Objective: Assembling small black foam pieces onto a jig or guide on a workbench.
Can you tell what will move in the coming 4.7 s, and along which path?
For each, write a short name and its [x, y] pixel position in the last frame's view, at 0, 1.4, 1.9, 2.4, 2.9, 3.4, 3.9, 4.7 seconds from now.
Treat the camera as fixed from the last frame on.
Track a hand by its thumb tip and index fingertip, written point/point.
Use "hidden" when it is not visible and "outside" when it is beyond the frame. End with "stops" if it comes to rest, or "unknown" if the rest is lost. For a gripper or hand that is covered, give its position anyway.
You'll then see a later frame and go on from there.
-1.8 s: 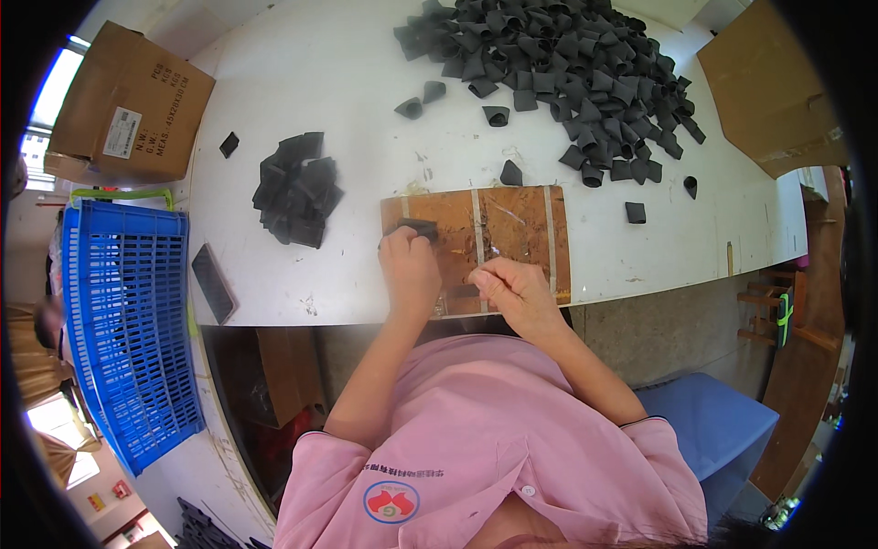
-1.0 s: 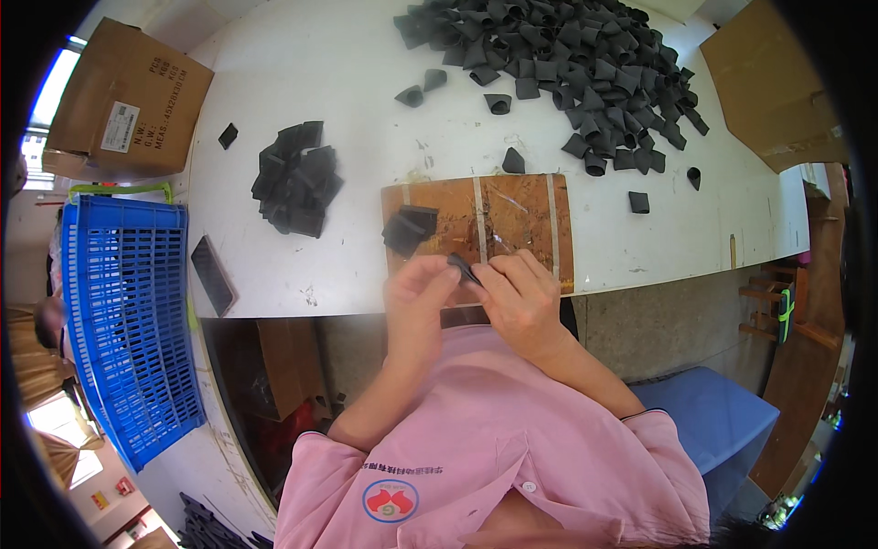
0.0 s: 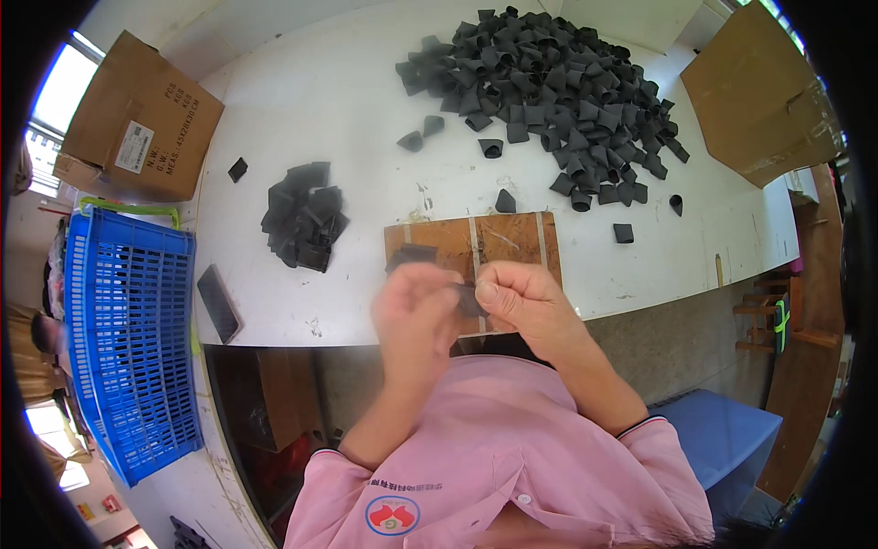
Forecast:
thin brown pointed tool: hidden [471, 224] [480, 242] [482, 253] [484, 262] [485, 269] [484, 262] [478, 253]
small black fabric sleeve: [468, 298] [466, 262] [447, 264] [588, 97] hidden hidden hidden hidden
small black fabric sleeve: [418, 254] hidden hidden [420, 256] [441, 266] [463, 292] [473, 294] [467, 281]
left hand: [436, 292]/[438, 271] [443, 247]/[445, 238] [402, 251]/[418, 256] [410, 248]/[404, 230] [425, 266]/[433, 256] [436, 290]/[435, 287] [466, 300]/[463, 300] [455, 289]/[449, 278]
right hand: [481, 285]/[485, 306] [458, 273]/[470, 246] [473, 271]/[479, 263] [537, 190]/[521, 202] [472, 308]/[474, 302] [484, 309]/[483, 295] [477, 306]/[484, 292] [480, 284]/[481, 273]

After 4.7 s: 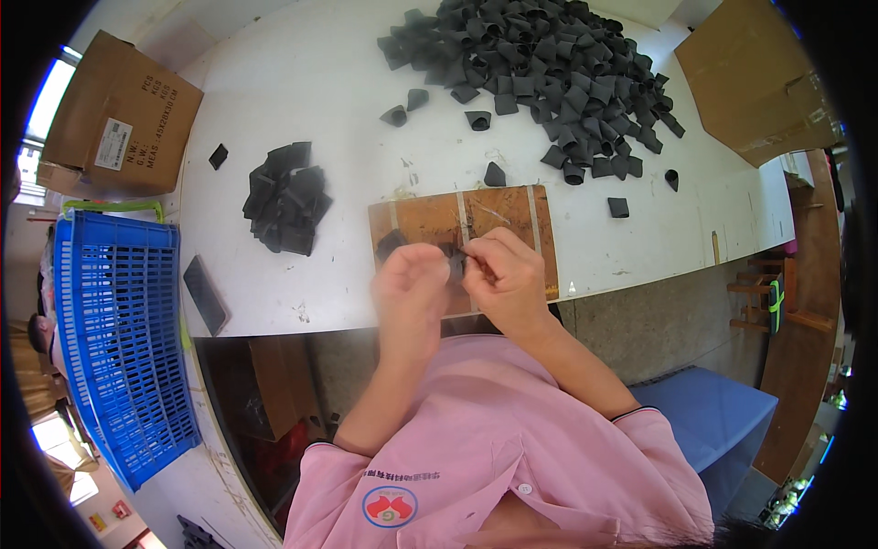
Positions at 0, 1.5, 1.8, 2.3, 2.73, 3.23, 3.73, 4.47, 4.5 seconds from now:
thin brown pointed tool: [465, 231] hidden hidden hidden hidden hidden [457, 241] stops
small black fabric sleeve: [454, 261] [424, 239] [438, 240] [429, 249] [446, 243] [549, 60] hidden hidden hidden
small black fabric sleeve: [390, 246] hidden hidden hidden hidden [392, 249] [458, 279] [470, 273] [469, 282]
left hand: [442, 269]/[435, 257] [380, 226]/[396, 233] [395, 235]/[405, 242] [386, 249]/[398, 256] [443, 244]/[433, 233] [382, 250]/[372, 240] [448, 296]/[449, 288] [448, 274]/[448, 278] [452, 274]/[451, 279]
right hand: [468, 263]/[469, 251] [448, 252]/[463, 219] [456, 251]/[454, 229] [458, 253]/[474, 247] [462, 255]/[474, 248] [513, 165]/[503, 176] [471, 270]/[463, 276] [474, 284]/[487, 270] [468, 289]/[481, 273]

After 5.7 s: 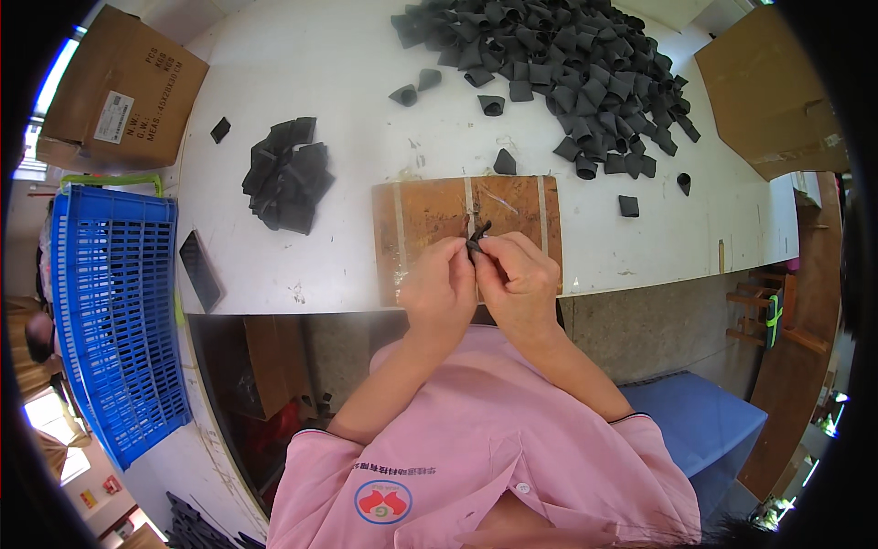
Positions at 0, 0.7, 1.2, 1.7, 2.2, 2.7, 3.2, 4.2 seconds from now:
thin brown pointed tool: [477, 215] [475, 207] hidden hidden hidden [489, 234] [495, 237] [475, 237]
small black fabric sleeve: [476, 242] [470, 249] [473, 234] [434, 219] [449, 237] hidden hidden hidden
bunch of flat black fabric pieces: [303, 178] [303, 178] [303, 178] [303, 178] [303, 178] [310, 171] [318, 166] [404, 221]
left hand: [463, 248]/[460, 242] [434, 247]/[437, 222] [445, 219]/[430, 174] [393, 211]/[404, 220] [417, 232]/[419, 234] [324, 190]/[313, 181] [327, 186]/[324, 174] [376, 232]/[373, 228]
right hand: [482, 254]/[484, 246] [488, 225]/[487, 256] [481, 215]/[492, 204] [462, 237]/[476, 217] [471, 238]/[476, 225] [513, 192]/[499, 199] [501, 230]/[494, 237] [471, 282]/[472, 280]

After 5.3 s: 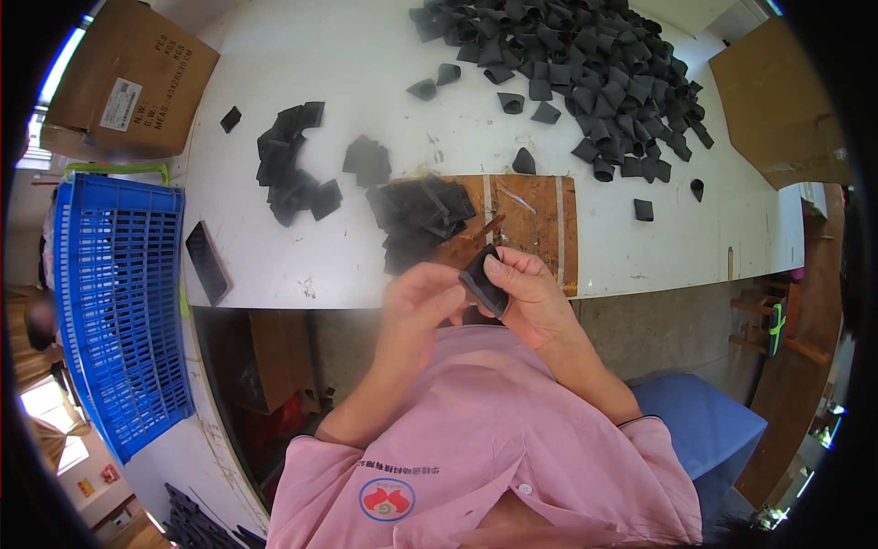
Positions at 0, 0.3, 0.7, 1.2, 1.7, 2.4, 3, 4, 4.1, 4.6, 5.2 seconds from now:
thin brown pointed tool: [490, 226] [487, 225] [484, 232] [490, 224] [497, 224] hidden hidden [490, 228] [491, 227] [502, 221] [513, 228]
small black fabric sleeve: [484, 280] [481, 267] [476, 249] [475, 252] [487, 266] [502, 234] [474, 233] hidden hidden hidden hidden
small black fabric sleeve: hidden hidden hidden hidden hidden hidden hidden [418, 253] [426, 233] [449, 243] [439, 249]
left hand: [455, 288]/[459, 276] [465, 285]/[463, 282] [466, 268]/[463, 264] [467, 260]/[465, 257] [462, 260]/[461, 238] [483, 230]/[490, 200] [429, 229]/[437, 232] [386, 218]/[385, 220] [404, 237]/[402, 237] [426, 240]/[430, 232] [415, 259]/[416, 251]
right hand: [489, 257]/[479, 264] [488, 267]/[489, 259] [486, 273]/[490, 262] [491, 264]/[494, 256] [508, 260]/[508, 276] [486, 251]/[512, 209] [492, 243]/[505, 227] [437, 268]/[444, 254] [438, 257]/[444, 246] [477, 254]/[472, 249] [465, 259]/[459, 249]

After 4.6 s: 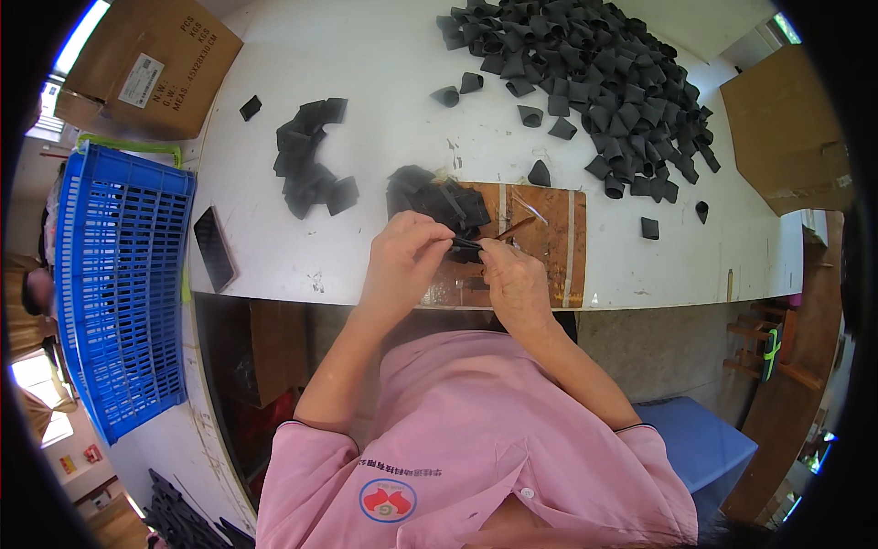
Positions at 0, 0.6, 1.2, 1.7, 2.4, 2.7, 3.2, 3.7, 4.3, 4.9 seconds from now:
thin brown pointed tool: [516, 228] [525, 236] [532, 241] [504, 236] [503, 244] [512, 239] [528, 230] hidden hidden hidden
small black fabric sleeve: [464, 246] [452, 251] [446, 245] [459, 262] [501, 268] [500, 267] [509, 273] [501, 224] [478, 222] [493, 229]
left hand: [441, 241]/[446, 234] [429, 259]/[431, 252] [424, 256]/[426, 250] [448, 265]/[446, 264] [486, 270]/[484, 264] [486, 263]/[480, 244] [478, 257]/[481, 241] [476, 212]/[475, 181] [441, 210]/[446, 205] [465, 220]/[458, 219]
right hand: [489, 258]/[484, 254] [476, 263]/[471, 253] [465, 258]/[464, 242] [466, 271]/[471, 260] [510, 281]/[512, 269] [512, 268]/[515, 254] [528, 258]/[524, 272] [515, 215]/[515, 222] [510, 237]/[526, 205] [526, 244]/[531, 221]

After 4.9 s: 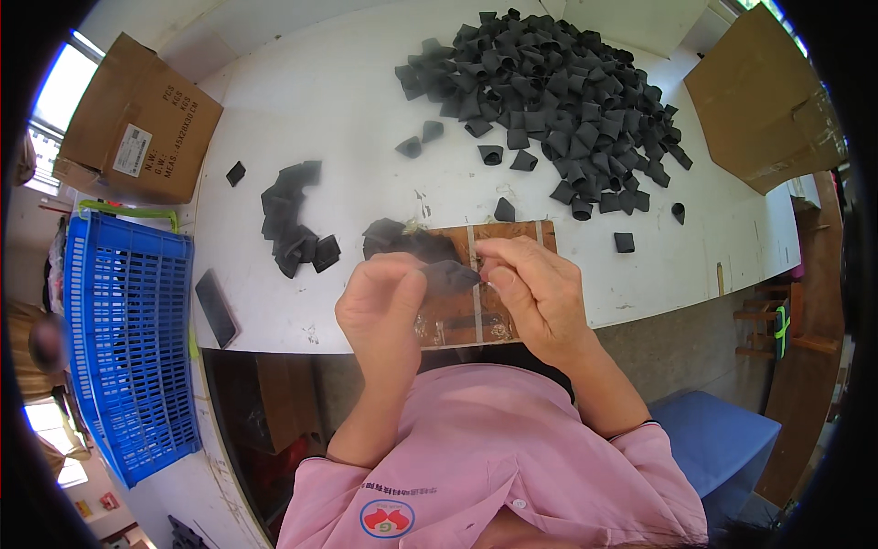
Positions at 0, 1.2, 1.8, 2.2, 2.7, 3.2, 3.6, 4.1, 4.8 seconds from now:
small black fabric sleeve: [449, 277] [458, 270] [564, 118] hidden hidden hidden hidden hidden hidden
small black fabric sleeve: hidden hidden hidden [393, 228] [389, 225] [376, 222] [435, 293] [424, 296] [390, 296]
left hand: [418, 274]/[413, 274] [448, 274]/[441, 271] [373, 231]/[361, 218] [378, 239]/[383, 222] [379, 247]/[382, 242] [374, 238]/[375, 235] [415, 286]/[415, 287] [406, 289]/[411, 283] [354, 291]/[364, 288]
right hand: [479, 287]/[481, 265] [465, 285]/[475, 271] [516, 219]/[501, 228] [492, 297]/[489, 303] [472, 316]/[473, 316] [467, 328]/[468, 326] [443, 325]/[452, 303] [434, 304]/[429, 305] [407, 308]/[425, 276]

